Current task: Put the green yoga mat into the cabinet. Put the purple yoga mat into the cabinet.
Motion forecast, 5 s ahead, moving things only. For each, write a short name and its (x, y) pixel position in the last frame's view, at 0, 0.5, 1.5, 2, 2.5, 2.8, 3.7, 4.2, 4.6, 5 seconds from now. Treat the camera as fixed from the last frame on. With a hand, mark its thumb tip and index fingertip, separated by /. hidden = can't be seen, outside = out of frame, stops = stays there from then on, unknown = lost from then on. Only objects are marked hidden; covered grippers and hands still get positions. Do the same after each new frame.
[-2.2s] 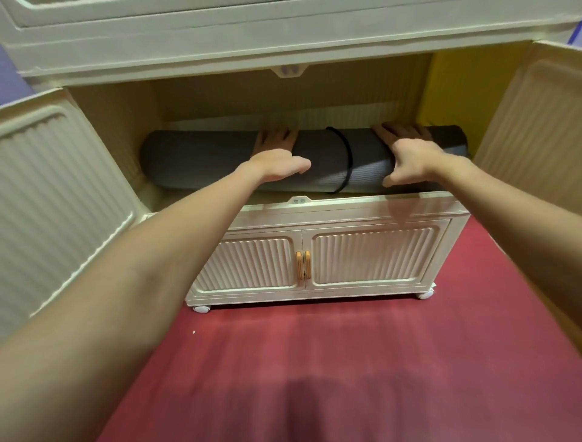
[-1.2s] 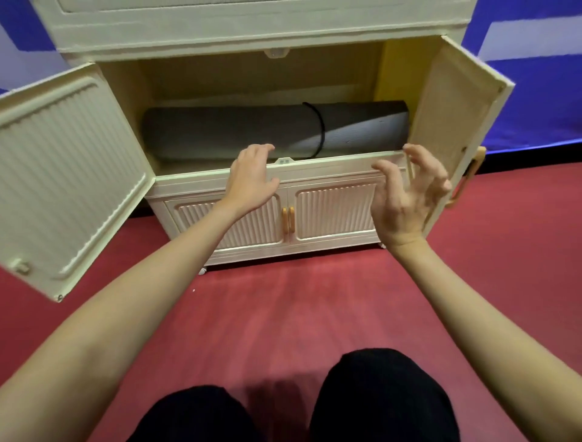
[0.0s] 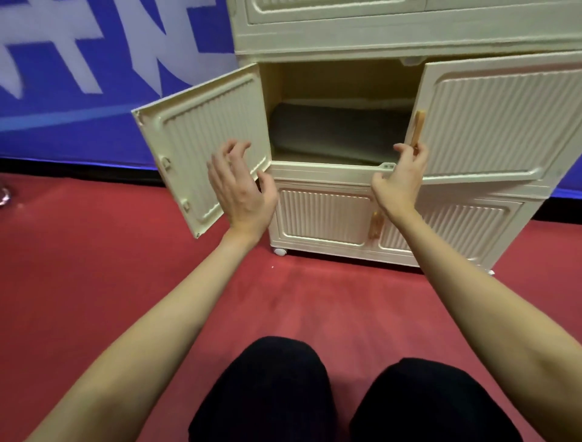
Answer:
cream ribbed cabinet door: (209, 144) (213, 140) (322, 123) (321, 112) (320, 120) stops
cream ribbed cabinet door: (496, 123) (479, 120) (499, 119) (498, 117) (478, 125) (478, 125) (478, 125) (478, 125) hidden hidden
left hand: (257, 174)/(244, 146) (221, 182)/(157, 172) (382, 155)/(373, 156) (386, 130)/(383, 136) (379, 147)/(373, 153) (353, 229)/(353, 216) (410, 208)/(405, 189) outside unknown
right hand: (380, 172)/(393, 147) (366, 164)/(389, 137) (403, 144)/(407, 138) (408, 132)/(408, 131) (404, 149)/(408, 143) (386, 228)/(389, 219) (516, 268)/(526, 257) unknown

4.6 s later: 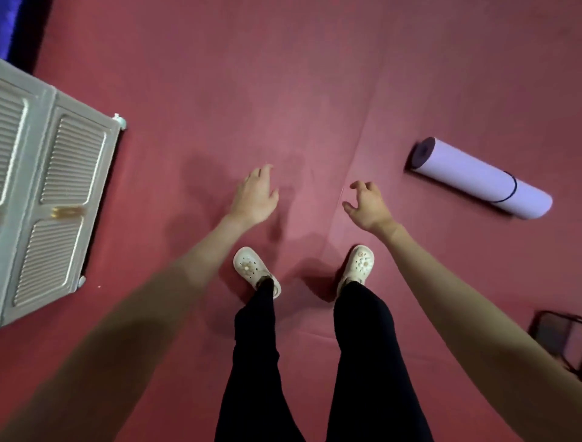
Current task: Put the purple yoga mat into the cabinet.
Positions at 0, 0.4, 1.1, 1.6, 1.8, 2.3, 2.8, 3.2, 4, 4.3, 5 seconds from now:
purple rolled yoga mat: (481, 179) (481, 179) (489, 173) (478, 170) (452, 170) (349, 186) (240, 192) (220, 189) (199, 221) stops
cream ribbed cabinet door: (47, 260) (47, 260) (47, 260) (47, 260) (47, 260) (47, 260) (47, 260) (47, 260) (47, 260) (47, 260) (67, 261)
left hand: (274, 189)/(268, 167) (362, 197)/(360, 183) (439, 159)/(419, 158) (422, 163)/(410, 167) (393, 166)/(384, 171) (281, 200)/(273, 209) (174, 240)/(173, 250) (157, 235)/(165, 243) (120, 233)/(114, 230) (75, 222)/(65, 219) (76, 216)/(81, 222)
right hand: (345, 204)/(354, 188) (420, 199)/(427, 189) (453, 187)/(458, 165) (432, 191)/(445, 165) (413, 196)/(421, 164) (332, 214)/(319, 183) (242, 218)/(212, 198) (221, 213)/(190, 197) (146, 213)/(136, 208) (100, 205)/(81, 200) (92, 206)/(72, 206)

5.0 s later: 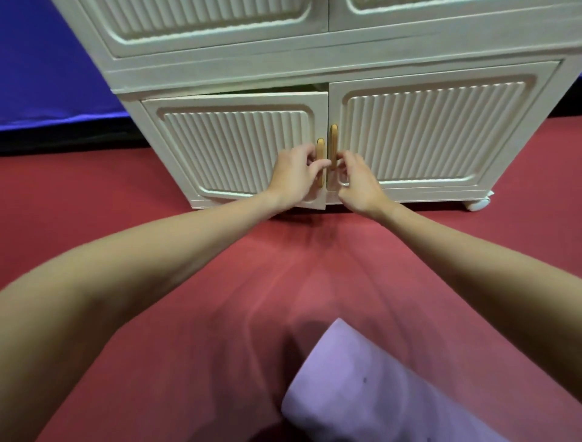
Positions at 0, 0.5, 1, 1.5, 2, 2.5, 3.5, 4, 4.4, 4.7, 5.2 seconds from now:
purple rolled yoga mat: (387, 401) (387, 401) (387, 401) (387, 401) (387, 401) outside (418, 381) (410, 344) (414, 343) (424, 343) (329, 244)
cream ribbed cabinet door: (241, 150) (204, 188) (109, 192) stops
cream ribbed cabinet door: (432, 132) (430, 137) (412, 140) (425, 146) (480, 163) (524, 203) outside stops
left hand: (325, 159)/(315, 168) (240, 264)/(236, 263) (118, 336)/(131, 340) (137, 260)/(127, 247) (337, 327)/(314, 346) (362, 314)/(335, 328) (307, 139)/(274, 154) (288, 149)/(265, 137) (353, 237)/(336, 250) (349, 223)/(324, 244) (277, 157)/(261, 183)
right hand: (341, 185)/(332, 161) (329, 184)/(333, 166) (326, 162)/(336, 160) (332, 175)/(343, 186) (399, 246)/(417, 248) (491, 291)/(497, 291) (426, 293)/(473, 268) (374, 343)/(408, 251) (382, 338)/(399, 263) (388, 319)/(399, 258) (413, 354)/(431, 253)

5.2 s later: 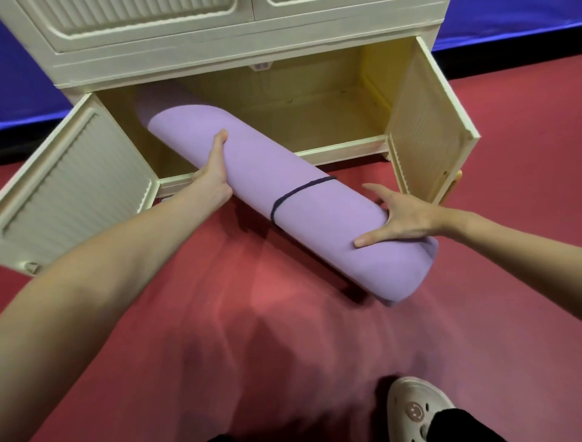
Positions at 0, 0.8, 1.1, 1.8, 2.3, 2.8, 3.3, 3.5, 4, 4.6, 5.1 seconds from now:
purple rolled yoga mat: (286, 190) (269, 144) (270, 144) (279, 135) (273, 117) (276, 117) (273, 112) (275, 120) (274, 126) (259, 129) (259, 129)
cream ribbed cabinet door: (427, 128) (427, 128) (427, 128) (427, 128) (427, 128) (427, 128) (427, 128) (427, 128) (427, 128) (427, 128) (404, 96)
left hand: (231, 129)/(218, 158) (222, 110)/(220, 143) (226, 108)/(221, 143) (223, 104)/(224, 137) (217, 103)/(226, 128) (223, 135)/(205, 118) (225, 145)/(220, 109) (229, 150)/(234, 105) (225, 153)/(230, 125) (260, 181)/(258, 143) (257, 163)/(251, 126)
right hand: (356, 244)/(361, 186) (375, 177)/(398, 133) (354, 188)/(372, 125) (345, 172)/(342, 107) (339, 141)/(337, 96) (340, 141)/(338, 93) (337, 133)/(333, 85) (338, 139)/(327, 90) (340, 143)/(327, 95) (343, 167)/(335, 143) (381, 144)/(349, 105)

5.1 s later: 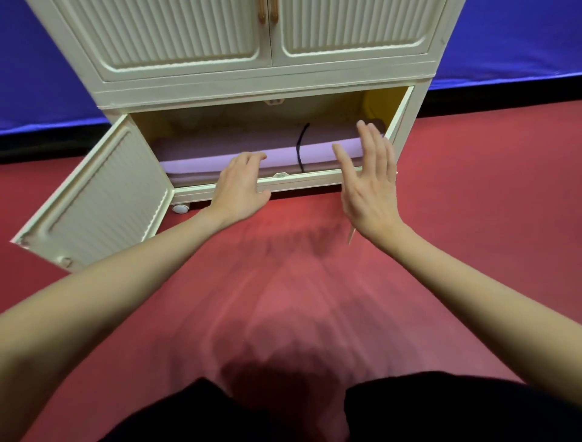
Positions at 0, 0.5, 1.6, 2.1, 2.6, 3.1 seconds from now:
cream ribbed cabinet door: (100, 200) (100, 200) (162, 198) (202, 176) (206, 163) (207, 158)
cream ribbed cabinet door: (393, 141) (370, 144) (356, 145) (353, 141) (351, 132) (351, 132)
left hand: (265, 186)/(262, 154) (184, 203)/(179, 184) (178, 243)/(163, 255) (248, 205)/(234, 211) (269, 181)/(257, 187) (274, 170)/(267, 179)
right hand: (371, 181)/(346, 147) (330, 186)/(347, 167) (309, 179)/(312, 176) (302, 173)/(303, 184) (286, 141)/(289, 141) (300, 153)/(304, 151)

